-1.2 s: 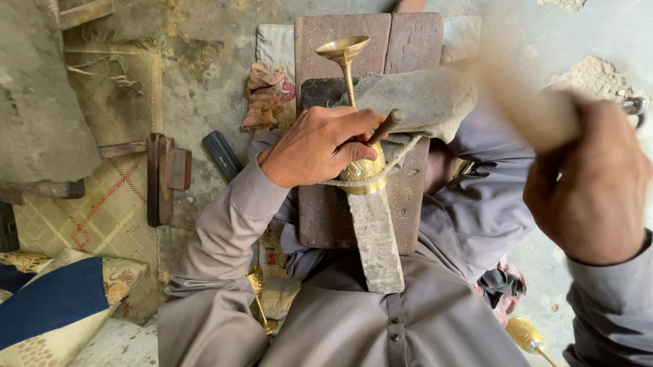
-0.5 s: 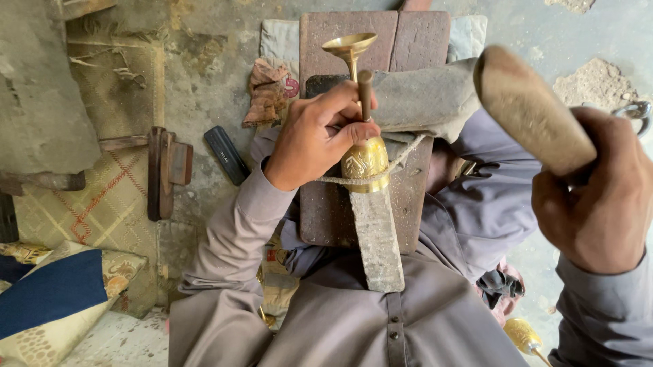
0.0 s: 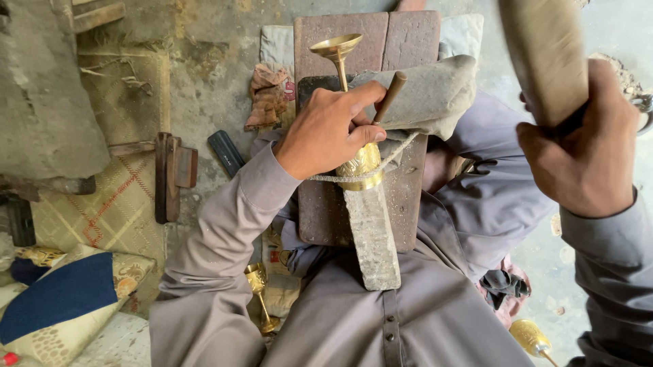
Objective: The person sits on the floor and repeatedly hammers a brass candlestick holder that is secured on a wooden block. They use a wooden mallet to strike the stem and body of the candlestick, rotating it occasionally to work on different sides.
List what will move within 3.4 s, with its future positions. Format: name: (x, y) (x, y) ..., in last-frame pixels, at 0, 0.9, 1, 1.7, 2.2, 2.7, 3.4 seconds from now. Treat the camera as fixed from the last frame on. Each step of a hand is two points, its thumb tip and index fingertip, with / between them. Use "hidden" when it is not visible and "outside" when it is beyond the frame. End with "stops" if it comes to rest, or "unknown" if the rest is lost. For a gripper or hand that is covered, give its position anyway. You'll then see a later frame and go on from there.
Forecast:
wooden mallet stick: (549, 66) (532, 74) (507, 103) (513, 90) (513, 86) (495, 86) (508, 67)
metal chisel punch: (389, 99) (390, 103) (391, 103) (380, 107) (385, 112) (380, 111) (369, 112)
left hand: (387, 134)/(377, 105) (385, 136)/(381, 108) (385, 137)/(382, 109) (378, 142)/(374, 113) (380, 145)/(381, 114) (378, 144)/(372, 111) (373, 142)/(364, 122)
right hand: (529, 122)/(556, 87) (530, 132)/(543, 86) (550, 132)/(543, 94) (552, 129)/(558, 93) (532, 128)/(536, 78) (542, 128)/(541, 95) (538, 118)/(537, 76)

